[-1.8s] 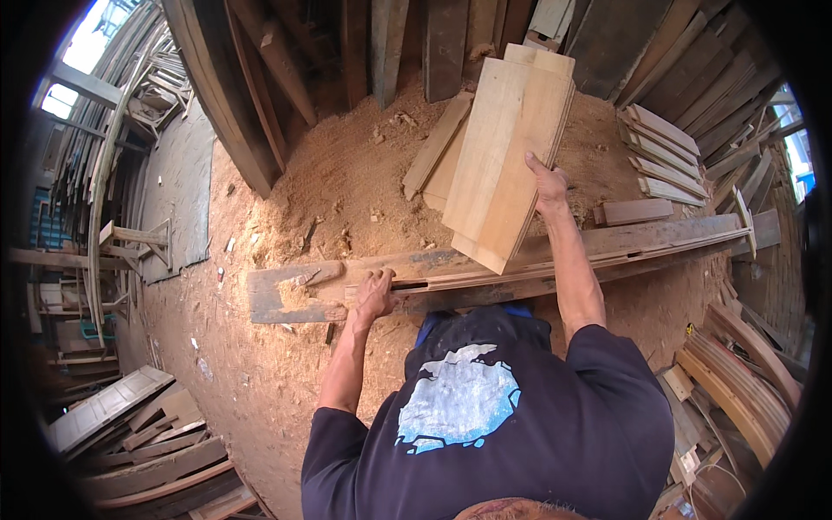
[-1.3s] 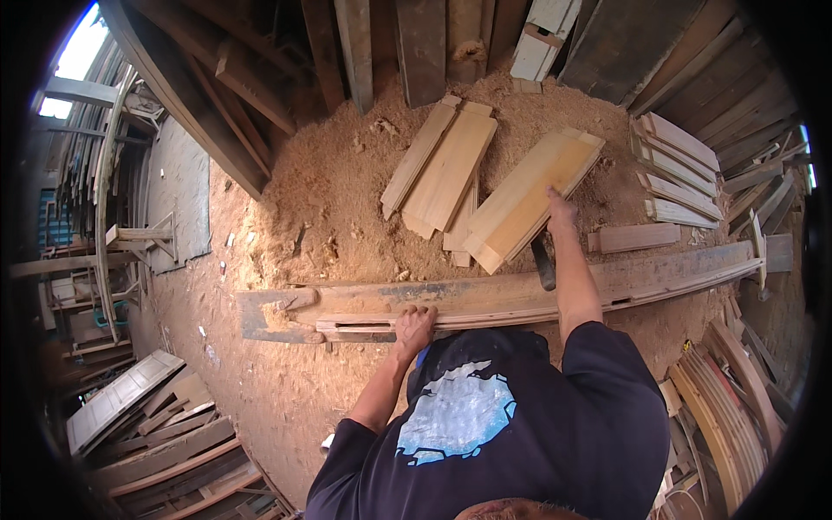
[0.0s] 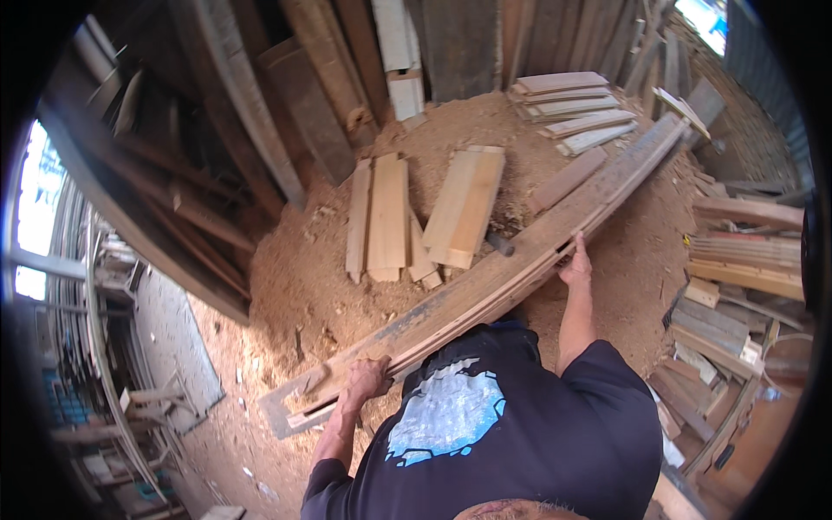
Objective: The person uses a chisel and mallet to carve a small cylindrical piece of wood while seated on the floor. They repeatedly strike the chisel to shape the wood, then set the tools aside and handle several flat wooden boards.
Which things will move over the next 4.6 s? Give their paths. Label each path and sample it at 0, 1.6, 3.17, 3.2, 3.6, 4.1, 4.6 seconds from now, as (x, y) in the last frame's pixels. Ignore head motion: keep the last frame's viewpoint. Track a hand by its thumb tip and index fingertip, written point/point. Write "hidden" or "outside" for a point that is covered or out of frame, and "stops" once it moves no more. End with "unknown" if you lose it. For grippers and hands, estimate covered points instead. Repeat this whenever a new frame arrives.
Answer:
long reddish grooved plank: (501, 296) (464, 54) (368, 78) stops
left hand: (390, 379)/(386, 366) (436, 187)/(425, 167) (436, 327)/(425, 304) (434, 330)/(424, 304) (423, 331)/(419, 296) (421, 327)/(418, 290) (424, 317)/(419, 282)
right hand: (583, 233)/(568, 238) outside (470, 191)/(476, 180) (486, 206)/(492, 197) (582, 326)/(584, 329) (533, 387)/(533, 395) (541, 330)/(542, 332)

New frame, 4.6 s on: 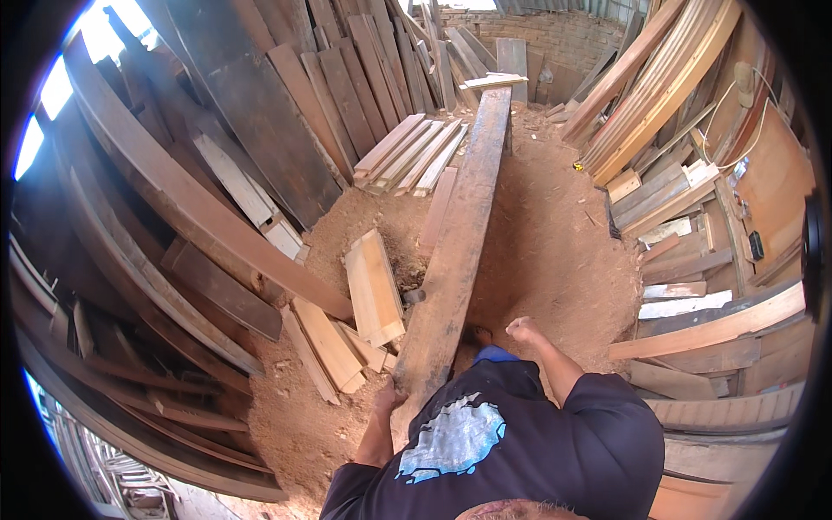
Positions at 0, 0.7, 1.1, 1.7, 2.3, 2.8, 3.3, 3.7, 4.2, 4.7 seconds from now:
long pale grooved plank: (715, 328) (715, 328) (715, 328) (769, 311) (765, 317) (797, 298) (790, 274) (747, 224) (635, 196) (536, 217)
left hand: (411, 393)/(388, 371) (407, 398)/(384, 372) (413, 384)/(409, 373) (575, 367)/(568, 356) (610, 346)/(603, 332) (716, 361)/(732, 319) (719, 336)/(731, 287) (668, 316)/(659, 256) (554, 381)/(524, 336) (516, 386)/(498, 360)
right hand: (508, 332)/(511, 333) (542, 361)/(544, 361) (616, 385)/(613, 391) (770, 328)/(770, 347) (776, 324)/(775, 334) unknown

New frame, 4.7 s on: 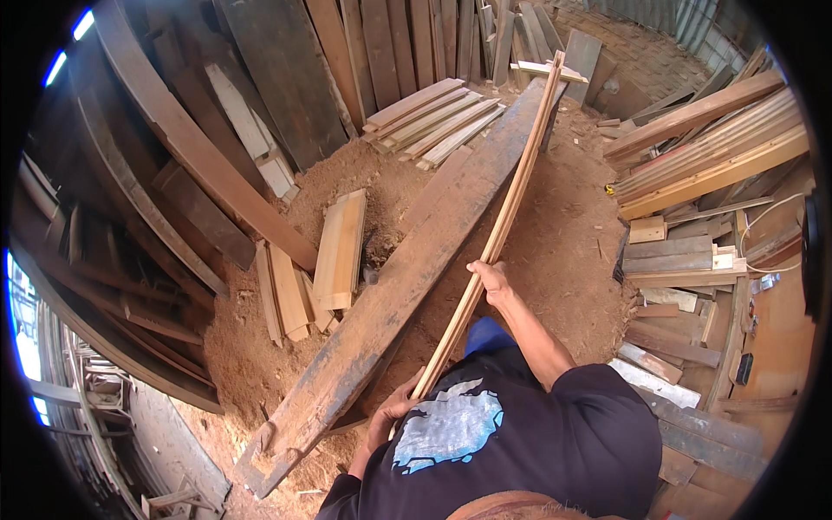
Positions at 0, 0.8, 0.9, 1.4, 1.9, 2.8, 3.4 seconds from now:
long pale grooved plank: (489, 260) (414, 287) (412, 284) (418, 295) (408, 294) (409, 295) (383, 313)
left hand: (427, 402)/(425, 368) (437, 290)/(434, 272) (437, 281)/(434, 265) (447, 269)/(443, 257) (338, 372)/(344, 404) (350, 357)/(349, 382) (362, 363)/(373, 367)
right hand: (469, 265)/(473, 266) (481, 189)/(485, 197) (482, 183)/(487, 191) (490, 182)/(494, 187) (487, 183)/(489, 186) (479, 185)/(487, 179) (361, 282)/(377, 280)

